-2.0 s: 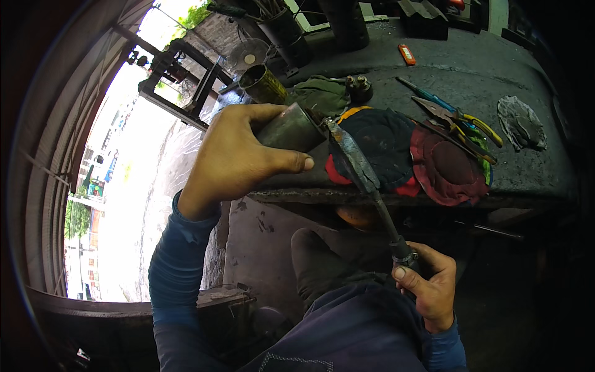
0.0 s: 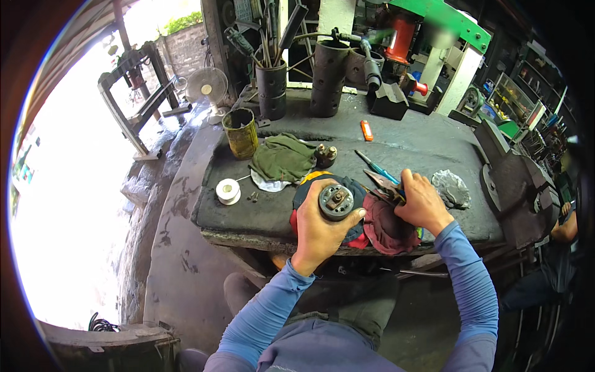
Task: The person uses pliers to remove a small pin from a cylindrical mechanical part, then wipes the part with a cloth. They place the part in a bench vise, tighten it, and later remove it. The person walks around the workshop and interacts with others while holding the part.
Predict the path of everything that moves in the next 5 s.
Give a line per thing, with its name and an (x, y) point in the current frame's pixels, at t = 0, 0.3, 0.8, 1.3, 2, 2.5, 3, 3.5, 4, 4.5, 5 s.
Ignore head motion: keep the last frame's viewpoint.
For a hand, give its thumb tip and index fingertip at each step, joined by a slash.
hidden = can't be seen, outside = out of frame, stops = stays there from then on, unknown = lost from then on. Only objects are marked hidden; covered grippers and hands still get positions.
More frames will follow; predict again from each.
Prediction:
cylindrical metal solenoid part: (336, 202) (341, 204) (343, 209) (347, 222) (350, 217) (353, 217) (353, 214) (346, 208) (345, 204) (350, 202) (352, 202)
yellow-handled long-nose pliers: (392, 190) (422, 176) (492, 243) (424, 244) (413, 236) (417, 232) (417, 225) (439, 214) (430, 189) (410, 154) (401, 158)
left hand: (363, 212)/(339, 188) (362, 214)/(344, 192) (360, 216)/(345, 193) (357, 230)/(348, 203) (361, 232)/(350, 200) (363, 231)/(353, 200) (361, 228)/(353, 197) (361, 222)/(352, 196) (358, 223)/(352, 195) (357, 222)/(356, 198) (358, 223)/(357, 200)
right hand: (403, 204)/(408, 183) (421, 189)/(432, 184) (499, 245)/(491, 229) (428, 254)/(434, 243) (429, 244)/(427, 233) (426, 236)/(432, 230) (432, 231)/(435, 221) (456, 230)/(461, 204) (443, 163)/(451, 139) (458, 83)/(404, 73) (437, 82)/(378, 77)

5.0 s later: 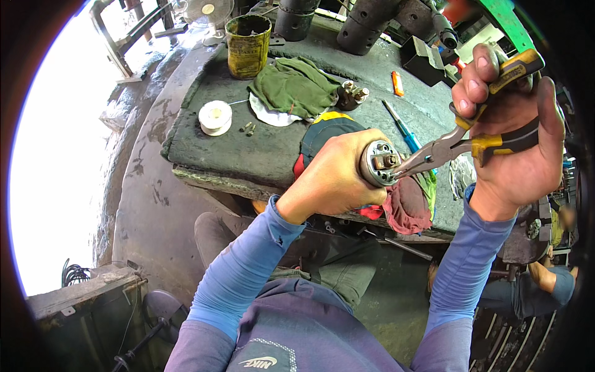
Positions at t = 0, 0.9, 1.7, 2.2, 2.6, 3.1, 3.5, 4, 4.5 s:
right hand: (554, 100)/(503, 45) (561, 113)/(520, 49) (558, 105)/(516, 46) unknown

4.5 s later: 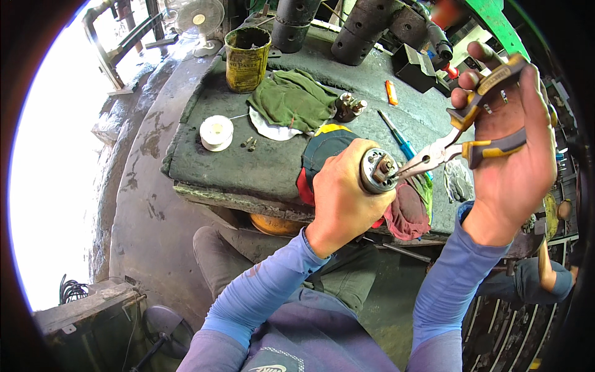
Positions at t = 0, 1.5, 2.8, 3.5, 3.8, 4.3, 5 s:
cylindrical metal solenoid part: (378, 171) (354, 169) (348, 176) (357, 174) (354, 171) (383, 179) (373, 178)
yellow-handled long-nose pliers: (457, 144) (528, 168) (468, 243) (473, 242) (480, 229) (489, 196) (491, 173)
left hand: (387, 183)/(377, 155) (373, 185)/(362, 159) (372, 191)/(365, 160) (381, 197)/(374, 164) (383, 189)/(368, 157) (399, 199)/(390, 167) (391, 204)/(383, 170)

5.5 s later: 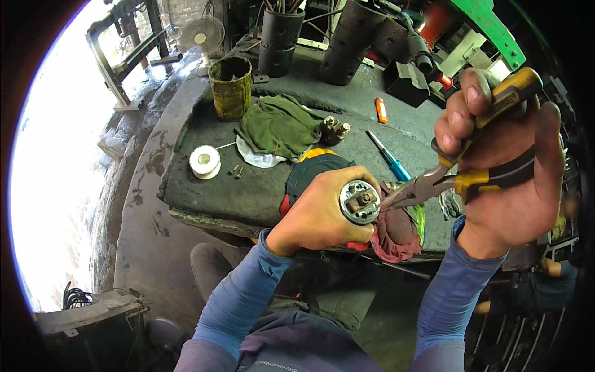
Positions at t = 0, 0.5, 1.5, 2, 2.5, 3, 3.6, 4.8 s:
cylindrical metal solenoid part: (360, 202) (363, 202) (364, 197) (372, 207) (376, 212) (379, 213) (381, 213) (385, 218)
yellow-handled long-nose pliers: (448, 178) (431, 177) (467, 172) (441, 175) (443, 188) (446, 189) (443, 191) (449, 192)
left hand: (372, 233)/(375, 199) (372, 232)/(376, 198) (382, 226)/(373, 188) (382, 225)/(372, 183) (384, 229)/(377, 189) (385, 230)/(379, 189) (385, 233)/(380, 188) (385, 234)/(385, 194)
right hand: (558, 128)/(505, 69) (542, 102)/(469, 60) (558, 102)/(500, 57) (555, 128)/(500, 83) (559, 154)/(503, 100) (552, 159)/(499, 103) (546, 154)/(495, 116) (556, 152)/(509, 100)

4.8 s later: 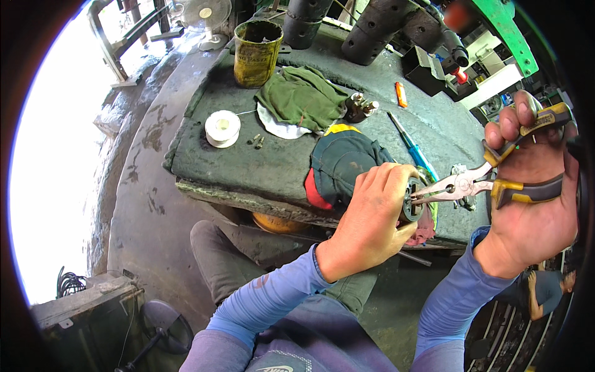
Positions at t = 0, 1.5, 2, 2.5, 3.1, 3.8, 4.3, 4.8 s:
cylindrical metal solenoid part: (411, 199) (397, 189) (397, 186) (399, 185) (401, 185) (401, 189) (398, 177) (368, 136)
yellow-handled long-nose pliers: (486, 178) (498, 188) (485, 187) (484, 185) (485, 187) (485, 180) (487, 195) (488, 201)
left hand: (409, 216)/(414, 175) (412, 209)/(401, 163) (401, 205)/(398, 155) (402, 202)/(399, 157) (404, 203)/(399, 158) (399, 210)/(403, 169) (404, 197)/(402, 159) (405, 162)/(391, 124)
right hand: (573, 159)/(543, 109) (573, 184)/(556, 135) (578, 171)/(550, 131) (576, 164)/(550, 134) unknown

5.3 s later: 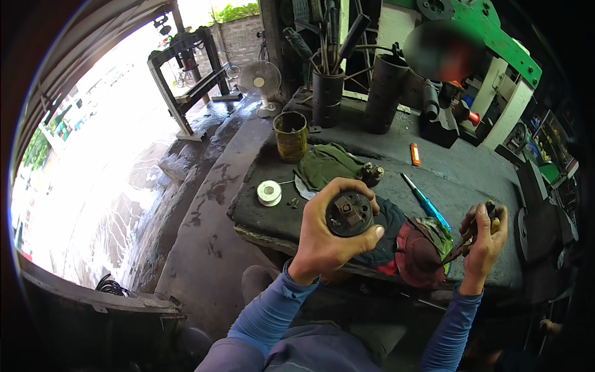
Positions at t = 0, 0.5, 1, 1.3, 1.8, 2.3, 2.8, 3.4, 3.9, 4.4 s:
cylindrical metal solenoid part: (349, 214) (361, 229) (364, 239) (365, 240) (359, 235) (360, 245) (354, 265) hidden hidden hidden
yellow-handled long-nose pliers: (471, 236) (467, 231) (450, 198) (447, 207) (460, 219) stops
left hand: (379, 232)/(368, 193) (382, 240)/(376, 206) (380, 245)/(375, 216) (377, 244)/(376, 218) (377, 246)/(373, 217) (379, 255)/(377, 225) (375, 273)/(375, 246) outside/(448, 370) outside outside
right hand: (483, 205)/(484, 213) (463, 205)/(471, 214) (441, 200)/(458, 191) (443, 211)/(457, 200) (445, 256)/(454, 247) (418, 272)/(426, 264) (413, 274)/(420, 268) stops

